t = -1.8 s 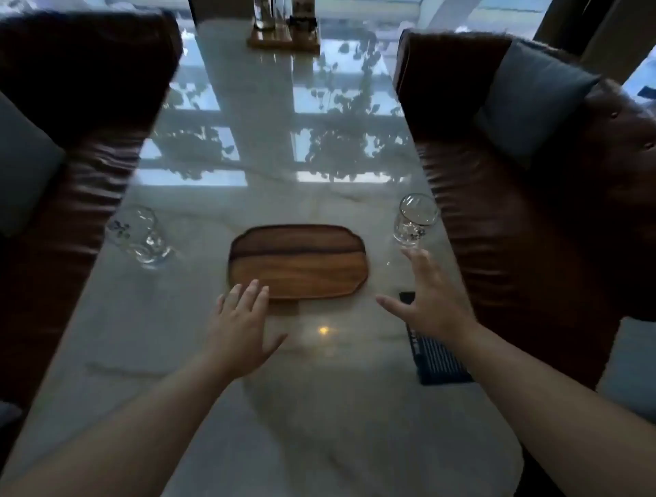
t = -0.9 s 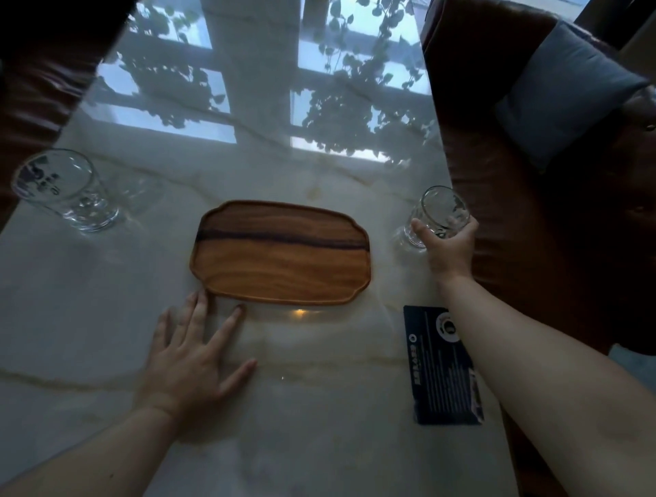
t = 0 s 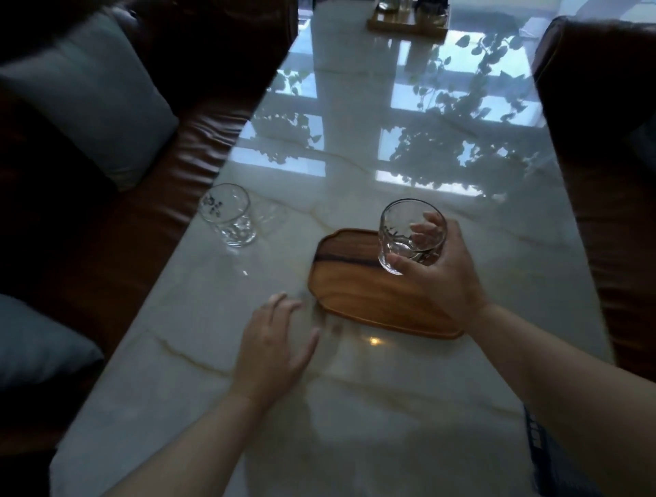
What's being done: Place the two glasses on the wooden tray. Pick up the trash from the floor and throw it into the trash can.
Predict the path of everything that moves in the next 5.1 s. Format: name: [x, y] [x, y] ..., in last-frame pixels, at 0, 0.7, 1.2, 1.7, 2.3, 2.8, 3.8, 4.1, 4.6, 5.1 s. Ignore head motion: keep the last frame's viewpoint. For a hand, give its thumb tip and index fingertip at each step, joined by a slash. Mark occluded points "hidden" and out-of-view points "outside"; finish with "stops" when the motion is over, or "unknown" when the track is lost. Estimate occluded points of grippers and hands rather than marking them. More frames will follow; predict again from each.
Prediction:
clear drinking glass: [411, 237] [364, 221] [425, 242] [455, 270] [445, 266] [440, 269] [440, 269] [440, 269] [440, 269] hidden
clear drinking glass with dark print: [229, 215] [231, 214] [314, 233] [372, 244] [361, 248] [361, 251] [361, 251] [361, 251] [361, 251] hidden
left hand: [316, 328]/[299, 306] [261, 225]/[195, 190] [339, 258]/[294, 209] [397, 275]/[357, 222] [390, 282]/[343, 227] [427, 292]/[387, 152] unknown
right hand: [386, 261]/[420, 219] [345, 247]/[370, 199] [404, 266]/[433, 222] [433, 293]/[464, 255] [424, 293]/[458, 249] [506, 310]/[556, 174] unknown

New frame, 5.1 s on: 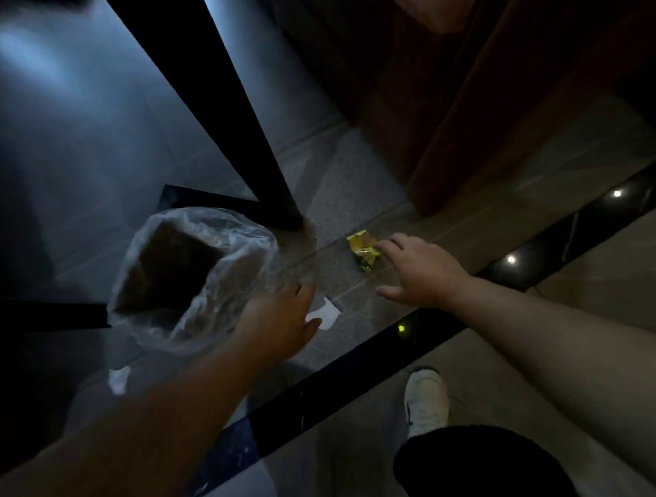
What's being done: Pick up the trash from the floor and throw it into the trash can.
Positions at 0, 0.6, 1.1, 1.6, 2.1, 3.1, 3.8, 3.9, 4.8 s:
yellow snack wrapper: [363, 249] [363, 249] [359, 251] [351, 258] [245, 245] hidden hidden hidden hidden
white tissue scrap: [325, 314] [334, 317] [337, 303] [341, 287] [183, 273] hidden hidden hidden hidden
narrow white tissue scrap: [135, 431] [135, 431] [135, 431] [135, 431] [135, 431] [135, 431] [142, 428] [141, 432] [100, 478]
long ragged white tissue scrap: [179, 390] [179, 390] [179, 390] [179, 390] [179, 390] [179, 390] [179, 390] [179, 390] [138, 396]
triangular white tissue scrap: [119, 380] [119, 380] [119, 380] [119, 380] [119, 380] [119, 380] [119, 380] [119, 380] [126, 396]
left hand: [321, 315]/[312, 278] [331, 317]/[337, 292] [329, 313]/[329, 306] [339, 288]/[332, 284] [187, 281]/[175, 284] [95, 394]/[84, 382] [139, 436]/[133, 431] [137, 441]/[136, 437] [98, 480]/[100, 484]
right hand: [374, 288]/[374, 241] [370, 263]/[378, 227] [353, 264]/[359, 226] [355, 270]/[352, 245] [247, 257]/[232, 209] [122, 389]/[106, 370] [176, 399]/[170, 376] [171, 398]/[175, 366] [126, 395]/[131, 387]

